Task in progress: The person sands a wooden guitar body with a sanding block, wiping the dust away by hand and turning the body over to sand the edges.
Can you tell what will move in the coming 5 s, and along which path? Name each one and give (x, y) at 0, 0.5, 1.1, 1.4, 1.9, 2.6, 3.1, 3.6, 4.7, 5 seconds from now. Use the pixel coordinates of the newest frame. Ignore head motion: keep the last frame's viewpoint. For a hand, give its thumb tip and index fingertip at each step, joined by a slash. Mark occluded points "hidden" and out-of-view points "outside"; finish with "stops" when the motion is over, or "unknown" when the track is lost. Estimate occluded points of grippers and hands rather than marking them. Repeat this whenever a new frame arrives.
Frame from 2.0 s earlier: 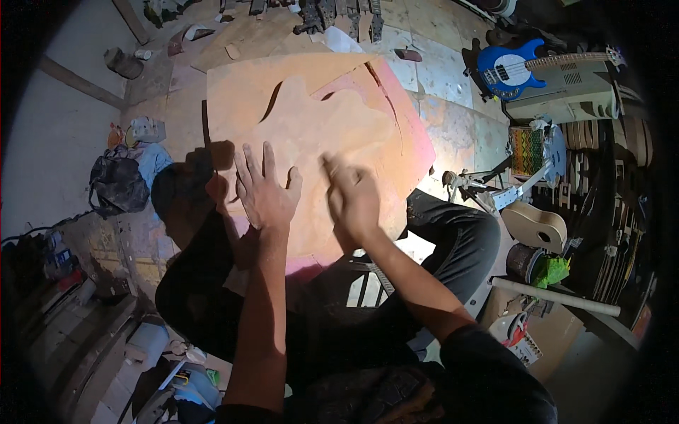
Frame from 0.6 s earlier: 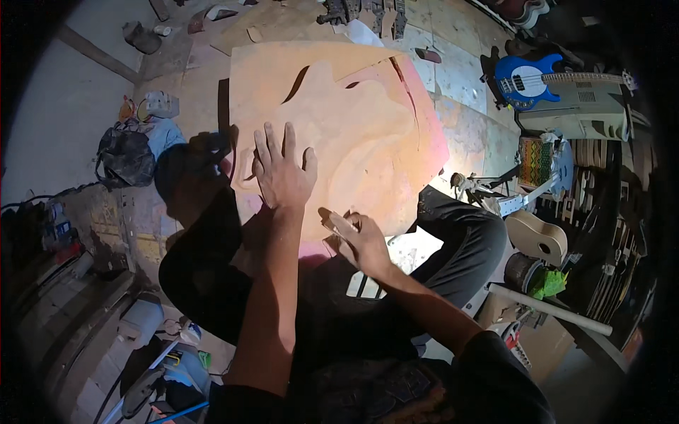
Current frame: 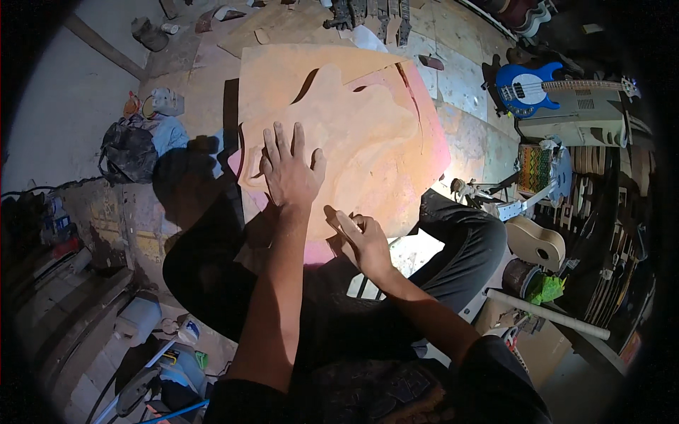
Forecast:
sanding block: (344, 226) (355, 183) (354, 182) (345, 210) (380, 155) (394, 144) (357, 169) (342, 214) (475, 152) (464, 153)
right hand: (346, 230)/(338, 203) (351, 202)/(350, 172) (356, 194)/(357, 171) (344, 210)/(344, 187) (369, 172)/(377, 147) (374, 155)/(379, 133) (351, 192)/(350, 165) (349, 206)/(349, 178) (465, 159)/(487, 136) (456, 153)/(478, 130)

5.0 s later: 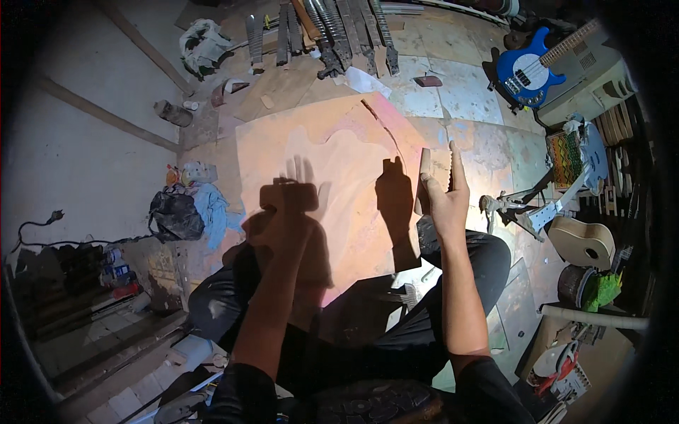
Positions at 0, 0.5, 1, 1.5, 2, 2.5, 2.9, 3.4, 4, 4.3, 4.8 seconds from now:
sanding block: (436, 175) (426, 176) (452, 165) (455, 165) (431, 180) (418, 211) (409, 210) (398, 210) stops
left hand: (338, 185)/(321, 160) (347, 247)/(326, 219) (422, 179)/(417, 150) (310, 207)/(284, 189) (357, 246)/(338, 216) (364, 246)/(338, 217) (364, 250)/(335, 220) (376, 229)/(360, 191) (271, 187)/(247, 174) (334, 228)/(318, 201) (296, 211)/(281, 188)
right hand: (425, 178)/(448, 145) (419, 180)/(442, 146) (445, 170)/(470, 140) (446, 169)/(469, 143) (423, 181)/(444, 152) (410, 217)/(428, 182) (402, 217)/(419, 183) (397, 219)/(410, 184) (390, 224)/(402, 185) stops

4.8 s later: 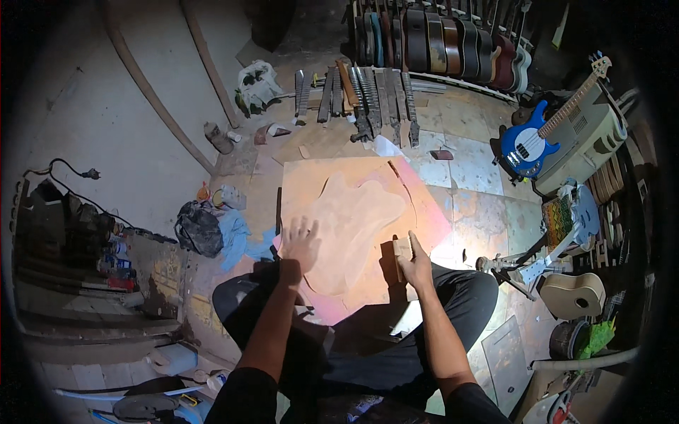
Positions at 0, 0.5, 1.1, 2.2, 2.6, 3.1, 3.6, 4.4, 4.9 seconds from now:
sanding block: (403, 251) (371, 270) (417, 253) (380, 266) (404, 238) (365, 269) (399, 239) (381, 270) (402, 222)
left hand: (319, 243)/(312, 221) (304, 235)/(289, 206) (332, 257)/(300, 253) (363, 223)/(349, 202) (356, 235)/(344, 212) (350, 240)/(341, 214) stops
right hand: (398, 260)/(410, 231) (371, 266)/(377, 250) (410, 255)/(429, 242) (377, 273)/(391, 251) (393, 253)/(396, 227) (372, 269)/(364, 248) (391, 253)/(388, 230) (388, 271)/(385, 245) (401, 236)/(404, 212)

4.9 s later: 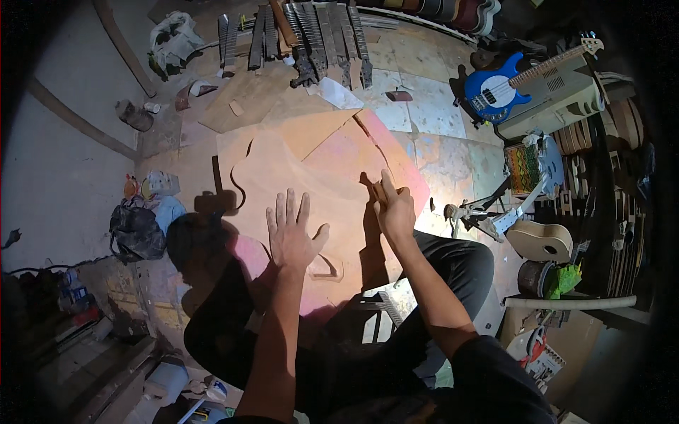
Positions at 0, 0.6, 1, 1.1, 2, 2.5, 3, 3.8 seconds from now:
sanding block: (381, 193) (378, 213) (380, 193) (370, 211) (380, 196) (339, 253) (375, 210) (366, 228)
right hand: (380, 210)/(383, 181) (379, 221)/(381, 191) (377, 211)/(377, 181) (369, 223)/(365, 194) (370, 205)/(368, 182) (343, 247)/(331, 226) (369, 227)/(364, 204) (366, 240)/(366, 216)

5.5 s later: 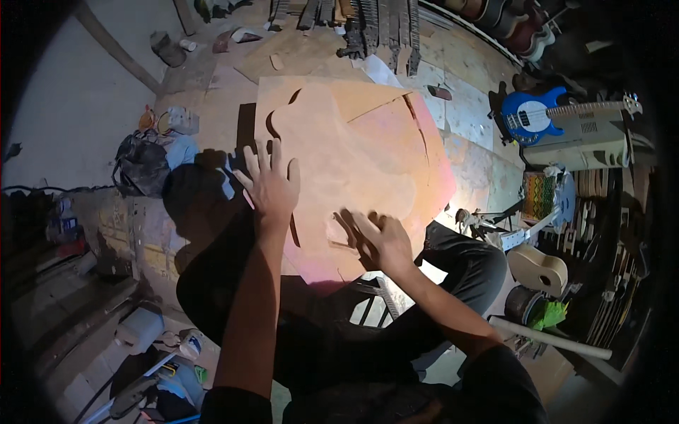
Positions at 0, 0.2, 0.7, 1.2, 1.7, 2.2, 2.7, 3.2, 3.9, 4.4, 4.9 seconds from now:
wooden guitar body: (339, 173) (339, 173) (339, 173) (339, 173) (339, 173) (333, 164) (339, 159) (339, 159) (339, 159) (321, 160) (324, 160)
sanding block: (363, 229) (329, 202) (348, 231) (375, 211) (374, 215) (379, 205) (467, 187) (478, 184) (456, 178) (421, 180) (372, 216)
left hand: (299, 165)/(285, 143) (291, 160)/(274, 141) (288, 159)/(269, 141) (287, 158)/(267, 142) (283, 160)/(262, 142) (285, 165)/(266, 150) (351, 167)/(316, 148) (372, 143)/(355, 125) (313, 130)/(302, 107) (276, 158)/(248, 156) (327, 169)/(300, 143)
right hand: (357, 232)/(348, 207) (336, 216)/(321, 190) (362, 247)/(352, 222) (375, 235)/(369, 209) (375, 229)/(373, 200) (383, 202)/(377, 178) (463, 186)/(479, 158) (473, 190)/(492, 163) (458, 185)/(477, 159) (417, 190)/(433, 157) (374, 221)/(371, 195)

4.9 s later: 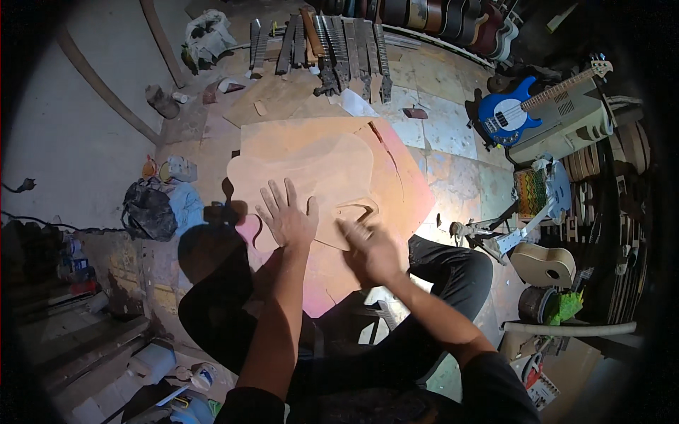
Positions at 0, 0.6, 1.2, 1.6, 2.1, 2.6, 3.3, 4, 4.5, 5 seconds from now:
wooden guitar body: (306, 193) (306, 193) (306, 193) (306, 193) (306, 193) (306, 193) (321, 198) (324, 193) stops
sanding block: (354, 236) (356, 248) (352, 237) (352, 241) (420, 206) (399, 213) (384, 208) (345, 232) (388, 194) (347, 229)
left hand: (312, 200)/(287, 179) (315, 201)/(290, 179) (313, 201)/(288, 180) (313, 201)/(287, 179) (371, 210)/(351, 182) (289, 188)/(263, 163) (292, 226)/(262, 207) (317, 210)/(282, 196) unknown
right hand: (357, 240)/(350, 218) (361, 251)/(349, 232) (357, 249)/(345, 227) (358, 248)/(347, 225) (417, 214)/(432, 182) (394, 218)/(410, 186) (386, 219)/(396, 186) (358, 226)/(348, 205) (379, 211)/(375, 185) (358, 230)/(348, 207)

